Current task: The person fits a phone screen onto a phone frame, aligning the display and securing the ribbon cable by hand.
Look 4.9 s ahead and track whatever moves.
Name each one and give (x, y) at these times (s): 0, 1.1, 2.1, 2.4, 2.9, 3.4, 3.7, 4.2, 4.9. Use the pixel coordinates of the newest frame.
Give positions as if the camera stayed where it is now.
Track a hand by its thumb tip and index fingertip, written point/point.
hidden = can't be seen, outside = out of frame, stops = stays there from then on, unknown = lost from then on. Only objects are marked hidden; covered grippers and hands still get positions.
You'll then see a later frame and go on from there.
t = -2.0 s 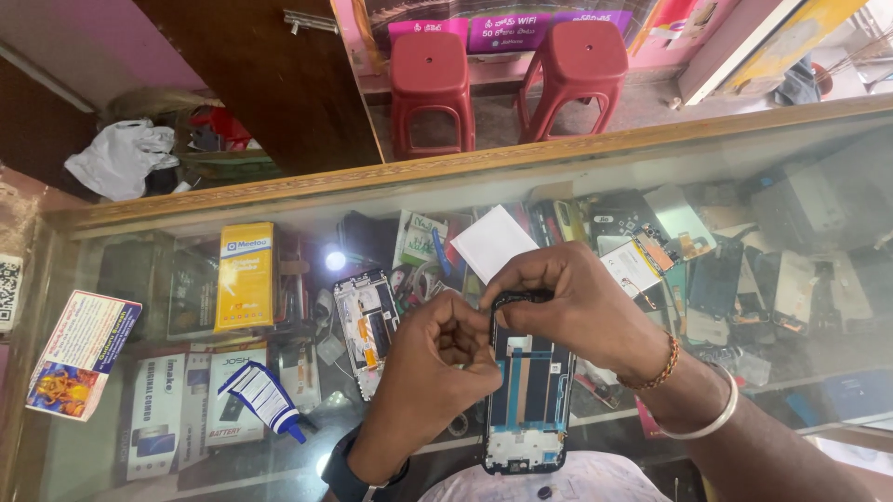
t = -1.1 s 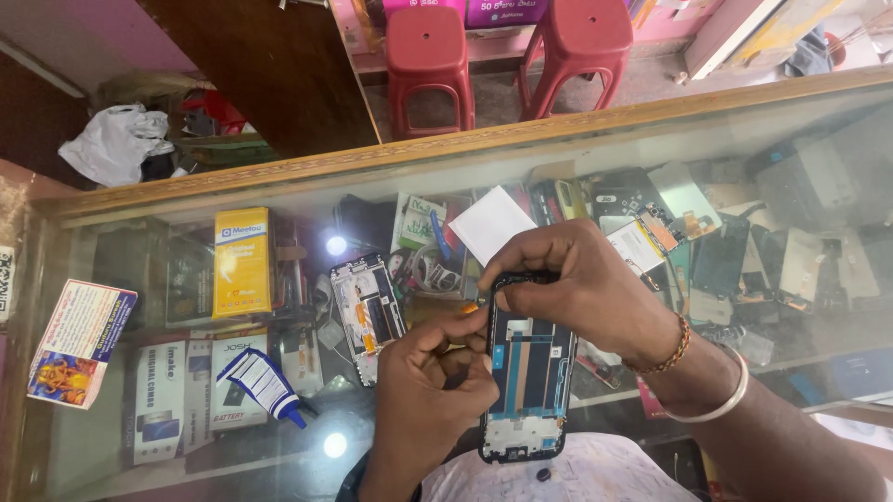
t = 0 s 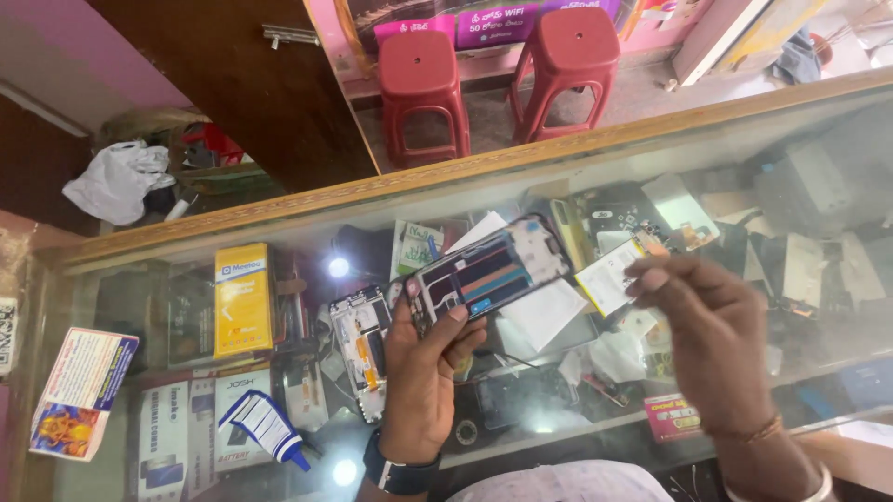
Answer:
black phone frame with blue adhesive strips: (484, 275) (516, 282) outside outside (863, 412) (847, 337) (839, 356) (876, 387) (879, 384)
left hand: (458, 312)/(442, 278) (524, 335)/(497, 295) (598, 420)/(583, 365) (629, 410)/(608, 363) (678, 389)/(662, 353) (680, 363)/(666, 329) (675, 368)/(657, 329) (682, 383)/(666, 339) (686, 383)/(672, 345)
right hand: (650, 274)/(635, 268) (544, 332)/(524, 316) (638, 380)/(618, 381) (663, 364)/(639, 364) (694, 332)/(673, 332) (700, 299)/(687, 302) (696, 298)/(684, 303) (696, 297)/(685, 305) (712, 293)/(700, 299)

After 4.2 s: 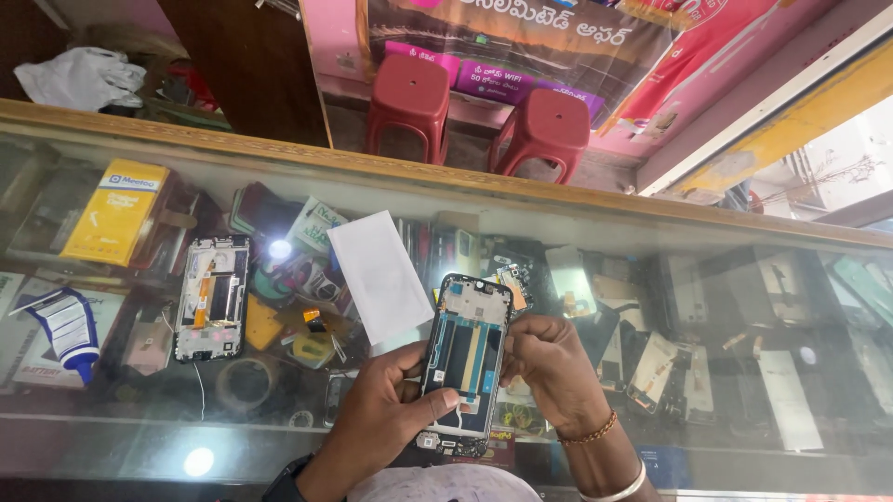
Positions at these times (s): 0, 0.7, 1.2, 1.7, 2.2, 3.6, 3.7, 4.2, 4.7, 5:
black phone frame with blue adhesive strips: (465, 363) (467, 367) (446, 374) (388, 353) (424, 301) (369, 293) stops
small orange ribbon cable: (437, 296) (440, 300) (373, 318) (306, 337) (239, 355) hidden hidden hidden hidden hidden
left hand: (453, 397)/(462, 359) (459, 400)/(467, 367) (437, 407)/(444, 369) (357, 394)/(346, 355) (241, 395)/(241, 360) (307, 279)/(323, 274) (323, 279)/(339, 275) (333, 250)/(350, 244) (327, 245)/(343, 238) (303, 226)/(321, 223)
right hand: (508, 335)/(497, 340) (520, 335)/(508, 336) (491, 337)/(492, 342) (420, 356)/(409, 336) (447, 296)/(449, 282) (385, 319)/(393, 309) (373, 307)/(377, 292) (360, 301)/(363, 290) (364, 291)/(367, 278) (371, 268)/(376, 265)

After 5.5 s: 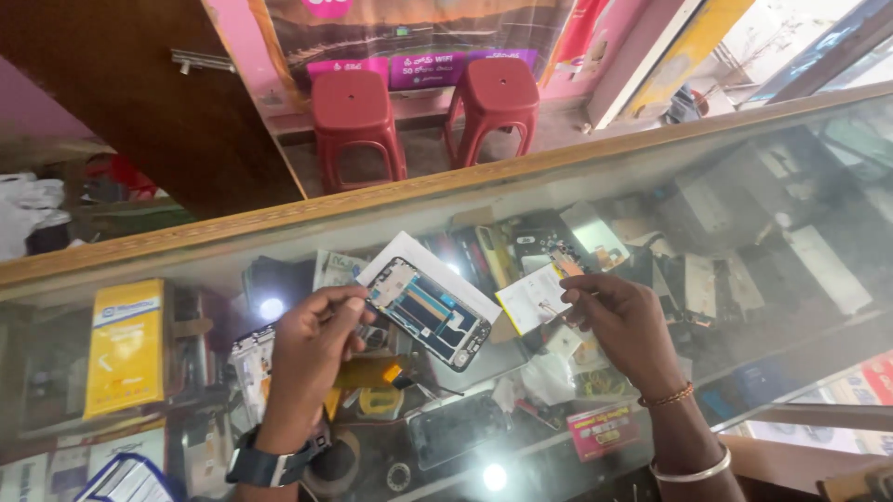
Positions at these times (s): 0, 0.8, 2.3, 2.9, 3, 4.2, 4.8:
black phone frame with blue adhesive strips: (428, 312) (428, 312) (428, 312) (428, 312) (428, 312) (428, 312) (405, 309)
small circuit board with copper shield: (568, 264) (568, 264) (568, 264) (545, 269) (544, 273) (550, 267) (555, 264)
left hand: (357, 303)/(368, 293) (279, 372)/(287, 359) (276, 370)/(283, 356) (299, 343)/(305, 328) (308, 333)/(313, 319) (328, 324)/(329, 313) (367, 307)/(361, 311)
right hand: (574, 297)/(566, 286) (529, 302)/(536, 297) (578, 273)/(581, 266) (559, 290)/(570, 270) (557, 292)/(569, 271) (572, 284)/(580, 262) (434, 369)/(454, 302)

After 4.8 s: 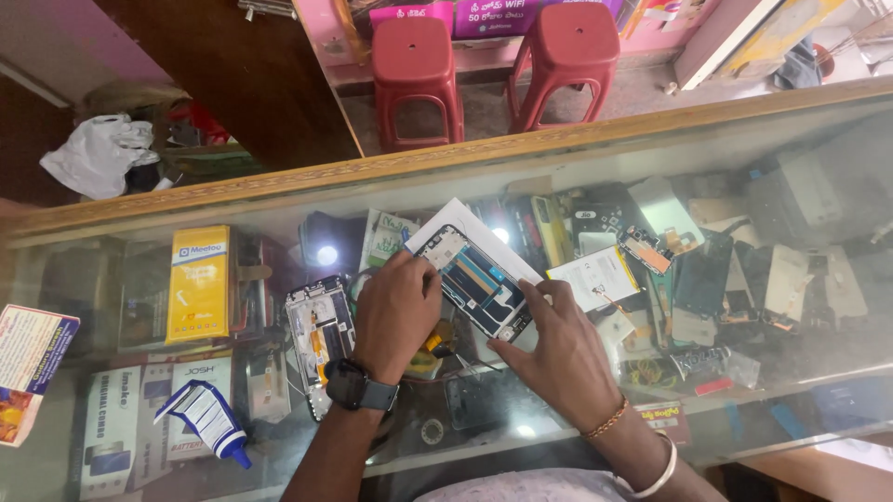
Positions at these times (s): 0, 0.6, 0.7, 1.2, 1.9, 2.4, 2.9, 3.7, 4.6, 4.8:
black phone frame with blue adhesive strips: (474, 282) (490, 280) (490, 280) (487, 280) (473, 288) (487, 347) (408, 315) (436, 299) (477, 290) (478, 297)
left hand: (437, 274)/(430, 278) (431, 282)/(428, 272) (431, 291)/(429, 286) (410, 303)/(404, 303) (369, 288)/(355, 258) (416, 249)/(443, 228) (394, 282)/(409, 269) (416, 290)/(424, 262) (474, 323)/(444, 238) (470, 327)/(454, 245)
right hand: (496, 346)/(526, 281) (495, 346)/(529, 284) (494, 346)/(529, 282) (497, 344)/(529, 285) (505, 352)/(524, 280) (550, 358)/(514, 266) (659, 263)/(655, 236) (634, 313)/(628, 303) (571, 304)/(565, 317) (579, 305)/(568, 324)

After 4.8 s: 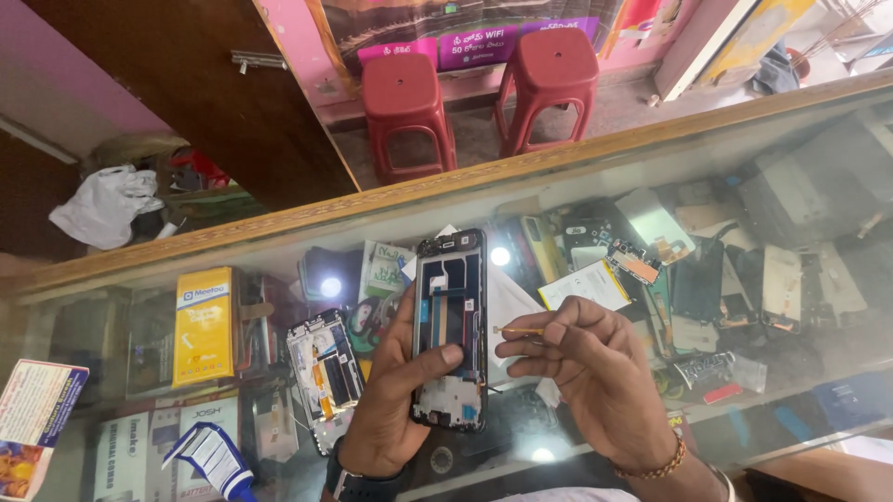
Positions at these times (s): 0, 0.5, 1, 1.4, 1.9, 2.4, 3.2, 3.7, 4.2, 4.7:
black phone frame with blue adhesive strips: (449, 329) (446, 331) (445, 331) (445, 329) (445, 331) (446, 331) (447, 333) (450, 337) (447, 343) (450, 350)
left hand: (457, 354)/(438, 274) (460, 360)/(425, 273) (461, 361)/(423, 268) (460, 359)/(420, 268) (460, 362)/(419, 271) (460, 362)/(419, 271) (460, 362)/(419, 272) (463, 366)/(421, 274) (475, 366)/(438, 289) (464, 368)/(416, 278)
right hand: (561, 324)/(552, 344) (555, 319)/(552, 335) (555, 319)/(551, 329) (555, 320)/(549, 330) (553, 324)/(548, 331) (550, 325)/(546, 332) (545, 326)/(543, 334) (549, 325)/(545, 337) (541, 336)/(539, 344) (536, 341)/(532, 349)

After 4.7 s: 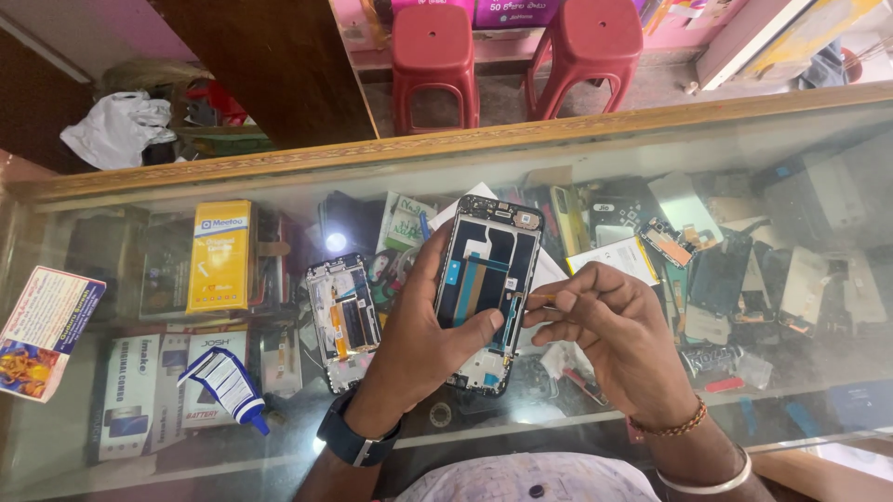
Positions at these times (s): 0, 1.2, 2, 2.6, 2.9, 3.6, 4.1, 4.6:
black phone frame with blue adhesive strips: (484, 293) (493, 292) (497, 294) (496, 292) (503, 289) (492, 271) stops
small orange ribbon cable: (544, 297) (523, 302) (528, 305) (527, 309) (530, 308) (524, 288) (529, 291) (528, 295)
left hand: (497, 313)/(457, 215) (513, 319)/(500, 309) (515, 321)/(505, 310) (504, 297)/(505, 273) (498, 280)/(505, 248) (478, 270)/(480, 224) (488, 280)/(481, 230) (491, 286)/(480, 232)
right hand: (573, 294)/(567, 302) (561, 298)/(548, 293) (560, 304)/(548, 291) (562, 303)/(551, 290) (559, 291)/(550, 284) (552, 289)/(546, 268) stops

